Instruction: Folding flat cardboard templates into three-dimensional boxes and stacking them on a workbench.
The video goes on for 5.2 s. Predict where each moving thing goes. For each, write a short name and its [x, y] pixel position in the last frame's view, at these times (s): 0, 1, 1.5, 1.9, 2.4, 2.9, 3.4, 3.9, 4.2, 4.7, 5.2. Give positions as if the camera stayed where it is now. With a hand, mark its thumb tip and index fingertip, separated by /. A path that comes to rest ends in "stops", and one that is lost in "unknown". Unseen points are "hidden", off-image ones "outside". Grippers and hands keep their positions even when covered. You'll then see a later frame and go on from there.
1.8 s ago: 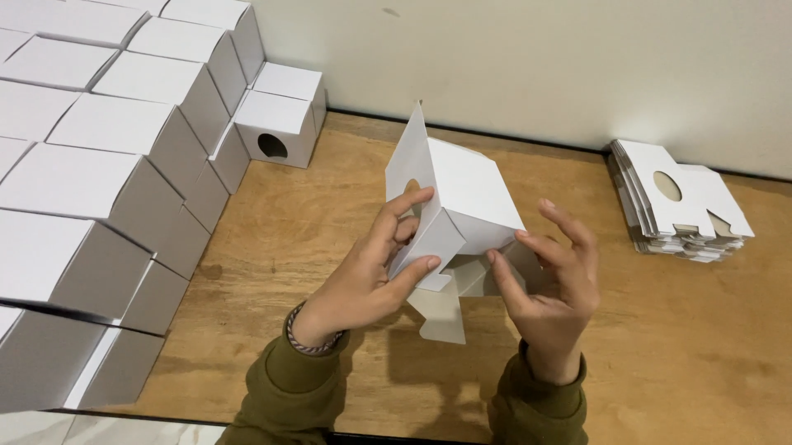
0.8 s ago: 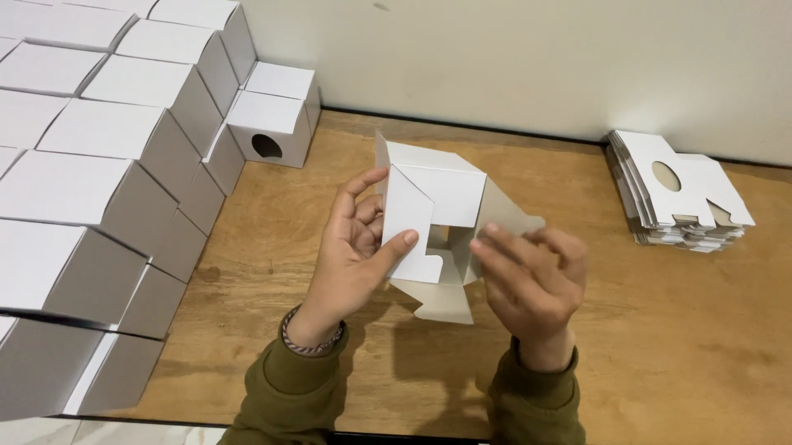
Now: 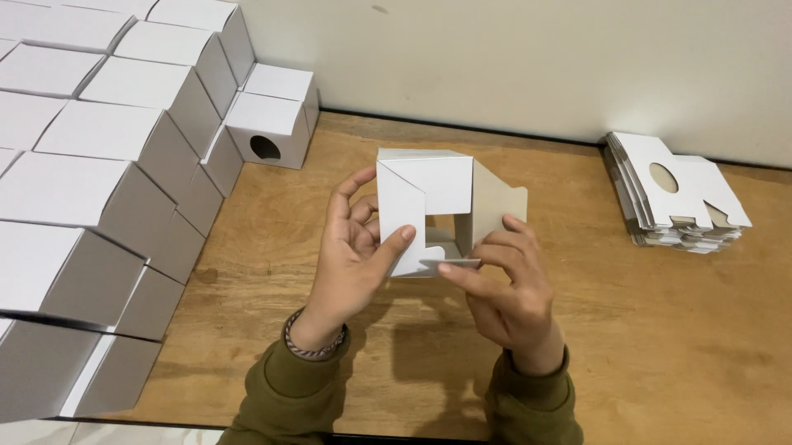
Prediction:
white cardboard box with round window: [433, 213] [435, 213] [433, 211] [435, 213] [435, 206] [439, 211] [443, 202] [447, 206] [444, 208] [444, 208] [442, 195]
left hand: [408, 231]/[371, 169] [418, 243]/[379, 171] [415, 241]/[379, 171] [409, 235]/[379, 172] [405, 229]/[381, 170] [407, 232]/[389, 172] [429, 245]/[395, 168] [435, 249]/[398, 171] [432, 249]/[390, 172] [428, 243]/[389, 178] [427, 238]/[385, 184]
right hand: [467, 267]/[444, 276] [433, 271]/[443, 235] [431, 272]/[445, 236] [436, 271]/[447, 237] [440, 272]/[478, 227] [446, 274]/[470, 228] [449, 272]/[468, 229] [451, 276]/[464, 243] [444, 280]/[463, 245] [468, 258]/[546, 189] [465, 271]/[506, 218]

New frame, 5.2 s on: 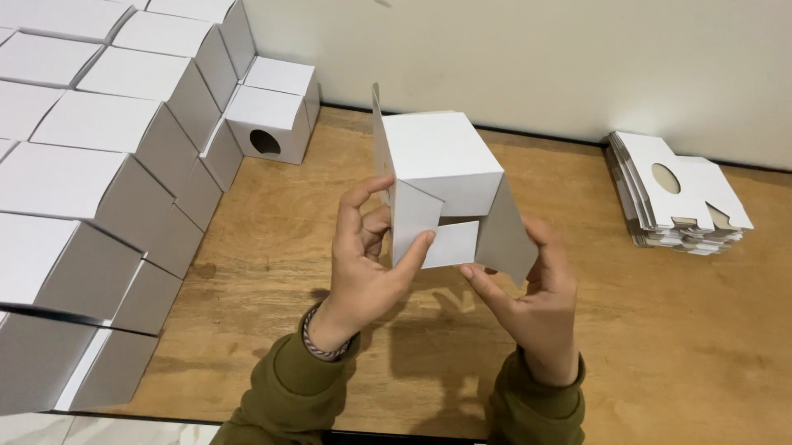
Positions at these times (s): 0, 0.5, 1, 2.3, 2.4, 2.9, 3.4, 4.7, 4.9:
white cardboard box with round window: [445, 193] [462, 201] [462, 263] [471, 266] [471, 266] [472, 264] [472, 263] [509, 199] [481, 186]
left hand: [430, 236]/[389, 181] [429, 246]/[400, 177] [428, 306]/[435, 219] [435, 302]/[451, 227] [430, 300]/[452, 228] [433, 304]/[451, 229] [432, 299]/[462, 261] [436, 235]/[422, 241] [439, 237]/[429, 202]
right hand: [468, 270]/[511, 217] [507, 243]/[528, 218] [529, 248]/[508, 230] [503, 274]/[503, 254] [501, 273]/[502, 256] [494, 265]/[501, 257] [487, 263]/[495, 260] [493, 244]/[546, 211] [446, 248]/[508, 201]

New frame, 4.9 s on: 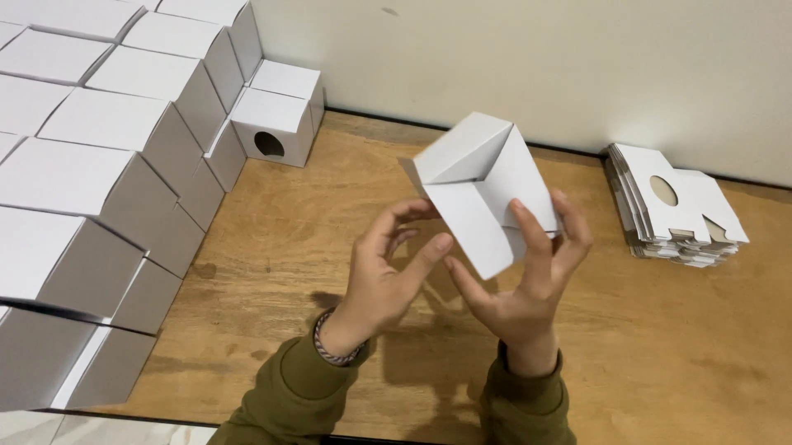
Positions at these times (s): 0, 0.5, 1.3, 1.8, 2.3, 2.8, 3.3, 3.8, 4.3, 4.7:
white cardboard box with round window: [488, 192] [461, 212] [457, 203] [465, 204] [468, 210] [472, 213] [472, 210] [485, 196] [517, 209] [483, 207]
left hand: [445, 241]/[435, 206] [420, 236]/[409, 184] [431, 252]/[432, 203] [439, 259]/[439, 210] [440, 262]/[443, 214] [436, 262]/[440, 225] [432, 266]/[433, 230] [431, 264]/[419, 210] [413, 261]/[425, 204] [441, 291]/[413, 197]
right hand: [451, 252]/[514, 207] [477, 260]/[536, 213] [482, 260]/[544, 199] [490, 260]/[551, 209] [489, 253]/[549, 212] [491, 257]/[554, 222] [482, 263]/[546, 229] [588, 262]/[568, 199] [526, 275]/[643, 201] [465, 282]/[570, 232]

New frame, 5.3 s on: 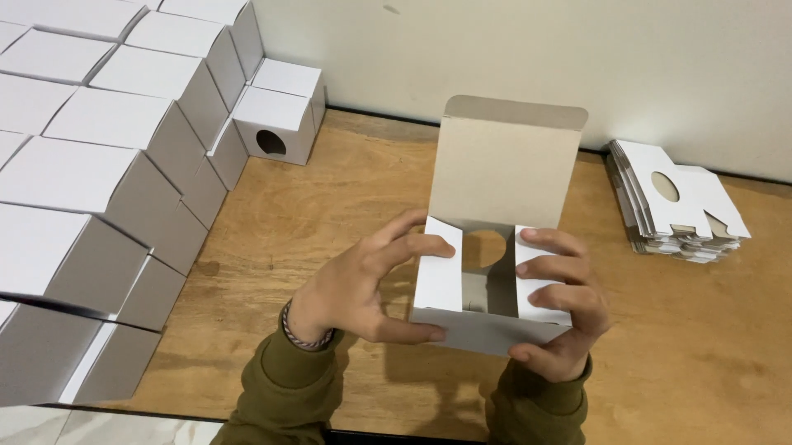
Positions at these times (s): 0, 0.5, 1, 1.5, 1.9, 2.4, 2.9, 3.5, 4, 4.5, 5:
white cardboard box with round window: [491, 278] [482, 295] [466, 279] [470, 282] [462, 285] [458, 286] [494, 223] [454, 239] [457, 257] stops
left hand: [438, 342]/[452, 258] [436, 360]/[401, 299] [422, 335]/[430, 292] [420, 325]/[449, 289] [422, 327]/[454, 279] [419, 326]/[439, 289] [428, 253]/[418, 192] [441, 301]/[446, 221] [444, 317]/[460, 250] [445, 310]/[463, 257] [449, 316]/[461, 253]
right hand: [520, 352]/[536, 303] [511, 365]/[538, 334] [461, 326]/[474, 326] [467, 335]/[477, 326] [468, 354]/[474, 324] [489, 373]/[528, 344] [471, 305]/[610, 217] [538, 310]/[517, 218] [496, 271]/[501, 229] [474, 264]/[480, 233] [465, 268]/[486, 231]

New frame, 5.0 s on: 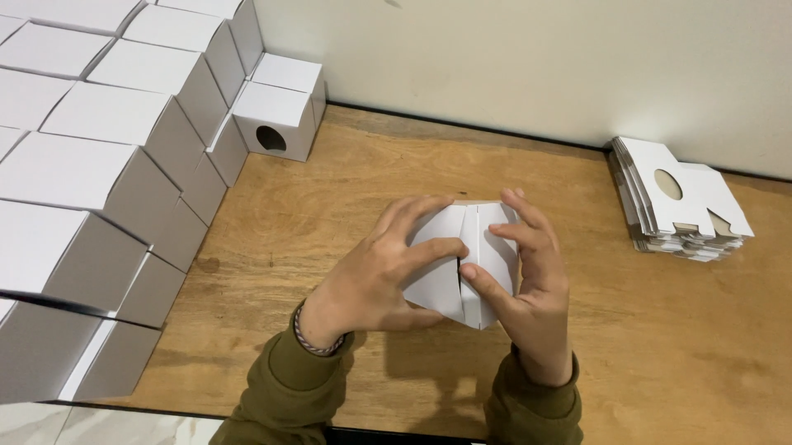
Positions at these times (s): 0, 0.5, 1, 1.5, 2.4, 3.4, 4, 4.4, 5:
white cardboard box with round window: [462, 262] [458, 261] [464, 261] [464, 260] [464, 262] [470, 233] [483, 223] [460, 242] [480, 214]
left hand: [451, 316]/[464, 253] [448, 320]/[458, 248] [457, 323]/[461, 249] [456, 328]/[469, 242] [454, 328]/[467, 244] [449, 279]/[440, 210] [457, 270]/[439, 189] [413, 289]/[407, 176] [405, 213]/[410, 176]
right hand: [467, 267]/[489, 231] [470, 299]/[473, 240] [465, 298]/[473, 239] [461, 297]/[471, 237] [456, 302]/[475, 244] [470, 280]/[497, 248] [489, 265]/[512, 244] [548, 310]/[577, 265] [528, 250]/[545, 201]

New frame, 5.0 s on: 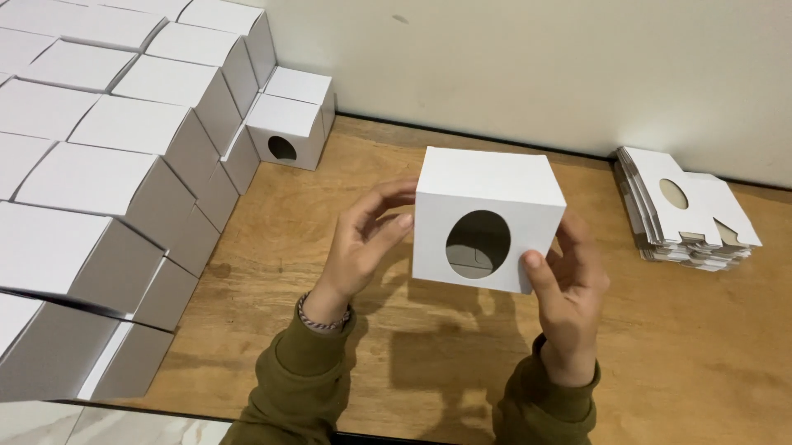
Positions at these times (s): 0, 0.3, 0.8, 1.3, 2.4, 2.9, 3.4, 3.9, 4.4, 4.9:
white cardboard box with round window: [485, 220] [466, 206] [370, 207] [372, 188] [287, 177] stops
flat white cardboard box template: [686, 197] [686, 197] [686, 197] [686, 197] [686, 197] [686, 197] [424, 122] [438, 105] [467, 217] [490, 227]
left hand: [412, 219]/[417, 183] [418, 224]/[405, 178] [340, 214]/[333, 192] [347, 201]/[331, 190] [282, 218]/[267, 205] [376, 193]/[380, 179] [430, 170]/[416, 150] [437, 179]/[422, 127] [426, 347]/[450, 234] [451, 294]/[444, 237]
right hand: [532, 255]/[549, 208] [494, 253]/[529, 204] [397, 239]/[405, 202] [392, 220]/[396, 191] [365, 214]/[374, 164] [445, 177]/[441, 155] [435, 167]/[453, 156] [452, 165]/[469, 153] [489, 242]/[489, 160] [457, 302]/[574, 190]

